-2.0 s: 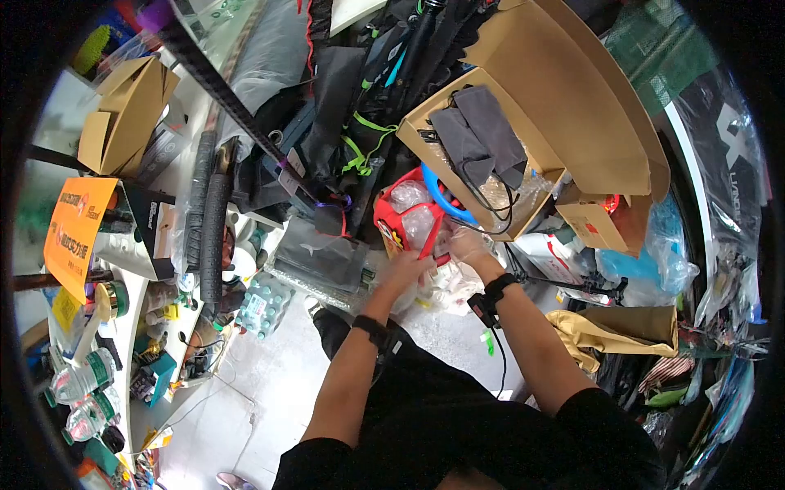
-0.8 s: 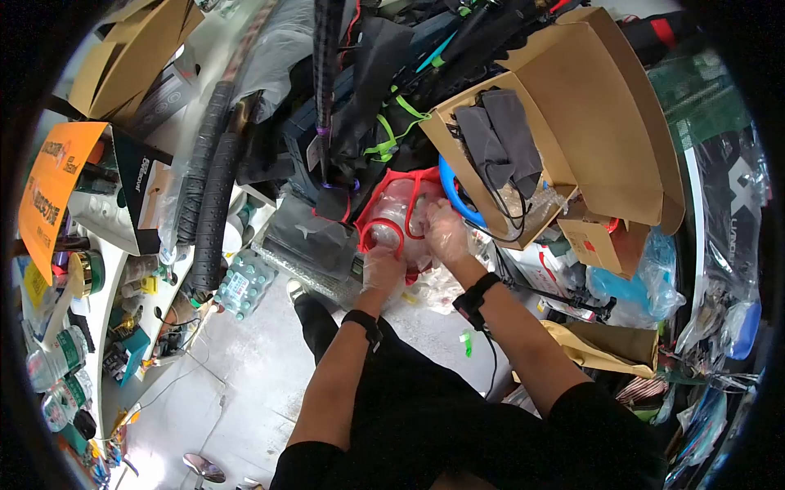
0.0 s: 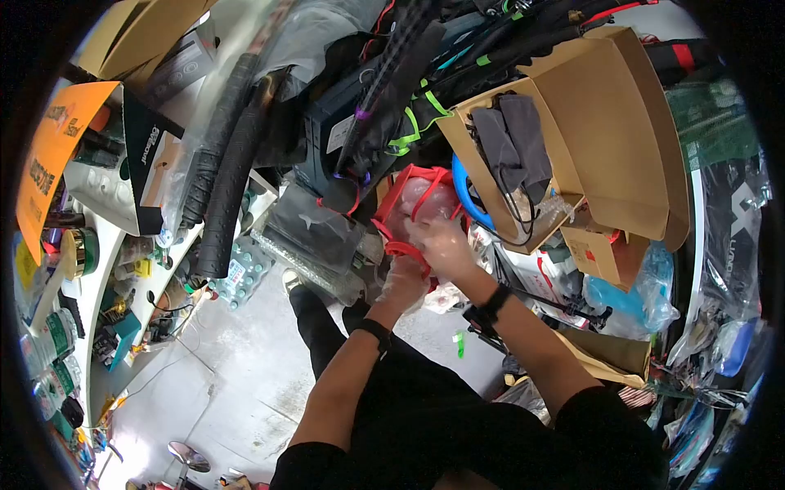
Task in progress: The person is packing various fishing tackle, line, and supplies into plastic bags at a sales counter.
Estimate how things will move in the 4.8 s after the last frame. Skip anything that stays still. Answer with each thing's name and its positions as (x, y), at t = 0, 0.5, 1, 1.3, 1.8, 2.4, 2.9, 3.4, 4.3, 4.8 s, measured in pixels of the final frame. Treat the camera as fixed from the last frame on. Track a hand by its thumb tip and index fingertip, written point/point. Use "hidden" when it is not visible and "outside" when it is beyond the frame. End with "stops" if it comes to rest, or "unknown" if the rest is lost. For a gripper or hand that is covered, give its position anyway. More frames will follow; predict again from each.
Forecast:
red tote bag: (420, 216) (424, 225) (429, 238) (430, 237) (417, 239) (420, 224) (416, 217) (412, 219) (406, 205) (418, 213)
crumpled clear plastic bag: hidden hidden (429, 179) (441, 178) (424, 210) hidden hidden hidden hidden hidden
translucent plastic bag with red and green print: hidden hidden hidden hidden hidden hidden hidden hidden (473, 239) (480, 320)
left hand: (429, 270)/(426, 265) (427, 278)/(422, 259) (406, 247)/(396, 219) (403, 253)/(395, 226) (408, 258)/(404, 242) (401, 257)/(404, 227) (412, 241)/(395, 210) (390, 228)/(377, 209) (399, 223)/(389, 216) (418, 229)/(391, 212)
right hand: (422, 237)/(415, 224) (408, 225)/(408, 224) (471, 200)/(468, 188) (482, 198)/(478, 192) (424, 224)/(413, 209) (390, 241)/(396, 234) (455, 255)/(453, 241) (459, 233)/(459, 227) (478, 264)/(480, 268) (500, 322)/(508, 326)

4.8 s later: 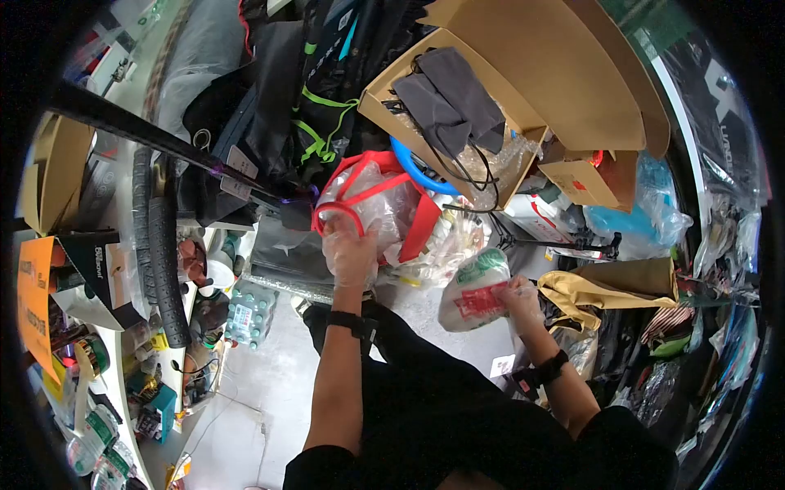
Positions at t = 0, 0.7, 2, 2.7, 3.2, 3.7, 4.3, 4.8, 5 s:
red tote bag: (377, 206) (373, 216) (382, 192) (382, 192) (382, 192) (382, 192) (382, 192) (381, 194) (360, 253)
translucent plastic bag with red and green print: (476, 292) (466, 295) (379, 374) outside outside outside (319, 443) (364, 441) (373, 423)
left hand: (376, 224)/(346, 217) (376, 266)/(349, 252) (395, 398)/(358, 370) outside outside outside (308, 483)/(301, 474) (334, 463)/(324, 454) (348, 444)/(333, 431)
right hand: (497, 287)/(507, 290) (495, 285)/(500, 286) (373, 351)/(371, 356) outside outside outside/(292, 487) (325, 373)/(317, 348) (358, 273)/(373, 257) (393, 373)/(383, 358)

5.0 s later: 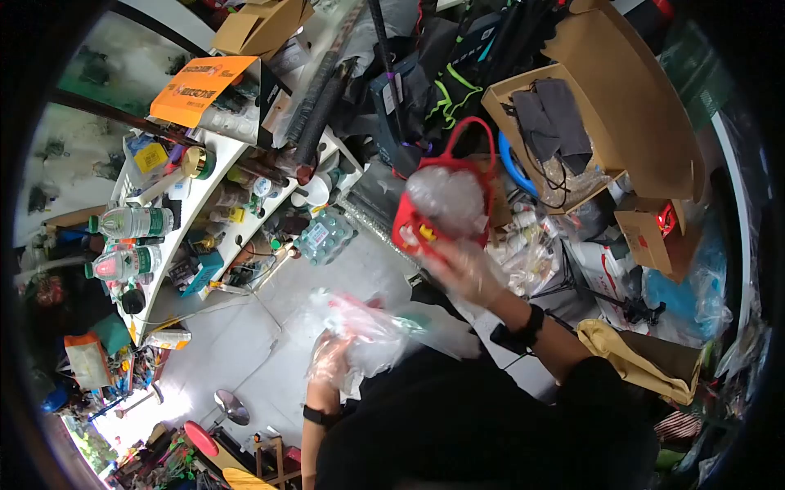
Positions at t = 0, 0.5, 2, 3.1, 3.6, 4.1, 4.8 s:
red tote bag: (444, 208) (327, 325) (289, 365) (275, 350) (319, 327) (362, 305) (439, 269)
translucent plastic bag with red and green print: (386, 331) (341, 411) (329, 483) (294, 351) hidden hidden hidden
white plastic bag with blue lettering: hidden hidden (291, 371) (297, 402) (374, 423) (385, 409) (431, 321)
left hand: (355, 335)/(349, 320) (318, 405)/(312, 399) (311, 465)/(301, 467) (271, 410)/(277, 407) (311, 413)/(317, 411) (327, 395)/(331, 396) (399, 341)/(394, 320)
right hand: (431, 259)/(430, 250) (356, 349)/(348, 347) (254, 332)/(253, 331) (292, 331)/(271, 311) (329, 379)/(326, 377) (404, 245)/(410, 219) (458, 252)/(466, 248)

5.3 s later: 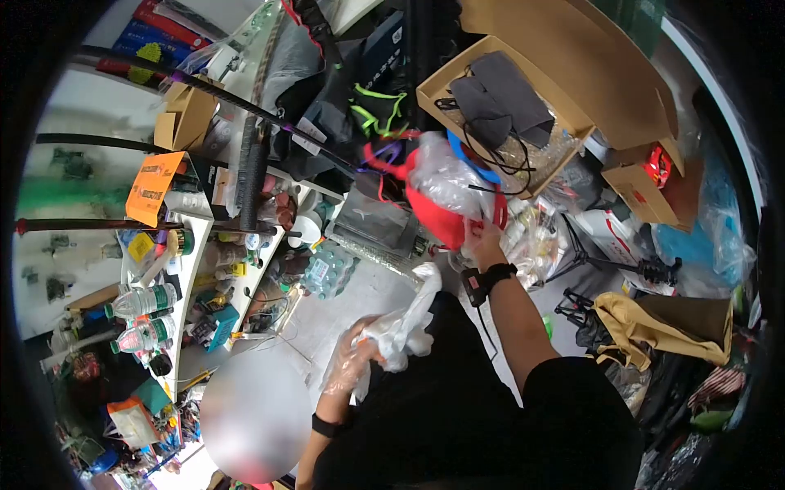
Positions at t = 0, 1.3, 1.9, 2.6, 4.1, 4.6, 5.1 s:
red tote bag: (451, 194) (257, 467) hidden hidden hidden hidden hidden
white plastic bag with blue lettering: (402, 325) (226, 464) (217, 484) (191, 483) (164, 487) outside outside
left hand: (377, 342)/(380, 317) (230, 486)/(230, 475) outside (194, 483)/(194, 482) outside outside outside
right hand: (475, 208)/(471, 206) (226, 455)/(216, 449) (190, 462)/(194, 461) (188, 480)/(188, 478) (158, 486)/(157, 483) outside outside

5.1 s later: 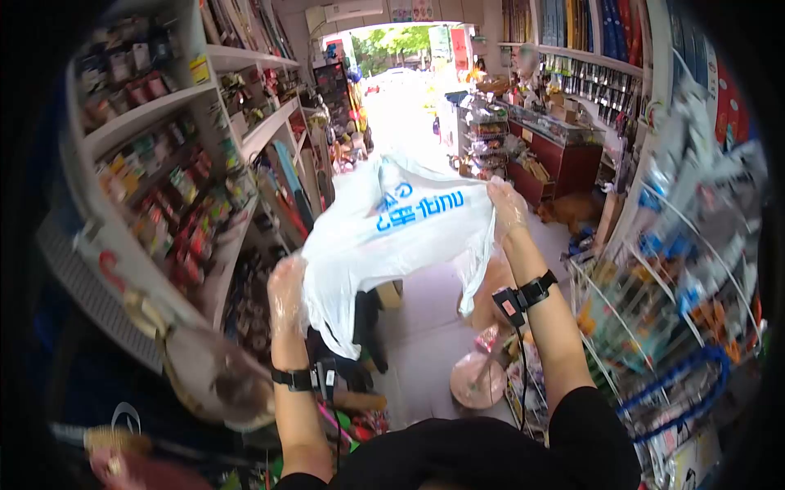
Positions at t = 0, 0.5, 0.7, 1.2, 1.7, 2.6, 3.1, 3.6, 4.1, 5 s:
white plastic bag with blue lettering: (399, 230) (436, 160) (455, 157) (458, 152) (494, 131) (549, 128) (564, 127) (553, 131) (572, 125) (618, 130)
left hand: (302, 261)/(306, 259) (369, 176)/(368, 173) (424, 154)/(418, 133) (447, 131)/(450, 125) (477, 116)/(479, 115) (545, 120)/(548, 123) (555, 114)/(557, 119) (541, 121)/(542, 125) (562, 117)/(561, 118) (586, 130)/(581, 127)
right hand: (486, 186)/(486, 188) (499, 137)/(498, 139) (489, 133)/(489, 139) (462, 129)/(461, 130) (526, 127)/(527, 130) (552, 124)/(554, 125) (575, 132)/(576, 136) (568, 135)/(568, 136) (584, 124)/(585, 125) (625, 120)/(626, 123)

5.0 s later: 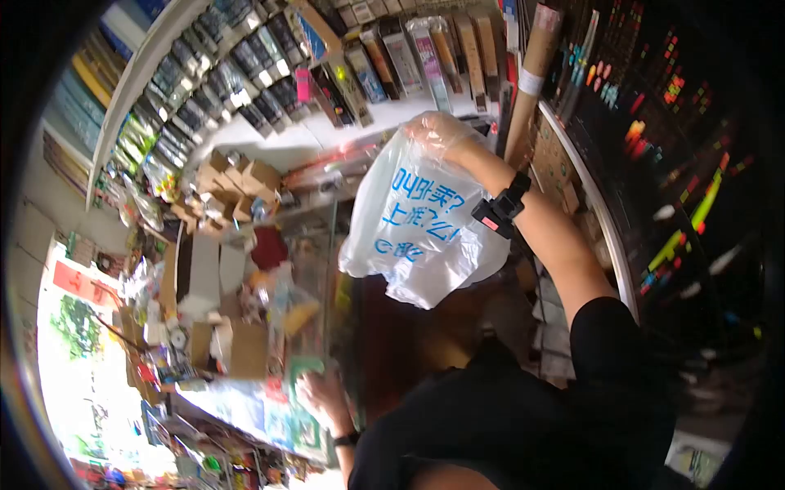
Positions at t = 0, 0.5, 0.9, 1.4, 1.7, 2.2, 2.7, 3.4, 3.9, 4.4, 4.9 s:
white plastic bag with blue lettering: (423, 220) (380, 116) (331, 133) (250, 148) (199, 131) (225, 153) (217, 173) (195, 199) (162, 227) (136, 260) (146, 259)
left hand: (336, 365)/(320, 377) (329, 374)/(308, 385) (321, 424)/(315, 425) (296, 361)/(299, 366) (261, 242)/(261, 247) (220, 175)/(217, 184) (199, 180)/(203, 179) (179, 223)/(179, 222) (168, 239)/(167, 246) (151, 239)/(150, 243) (160, 233)/(157, 249)
right hand: (402, 127)/(407, 129) (355, 64)/(357, 70) (305, 80)/(303, 80) (236, 115)/(230, 120) (223, 135)/(208, 137) (226, 137)/(210, 137) (223, 165)/(216, 165) (199, 176)/(198, 177) (149, 216)/(147, 219) (150, 261)/(143, 263) (140, 267)/(135, 270)

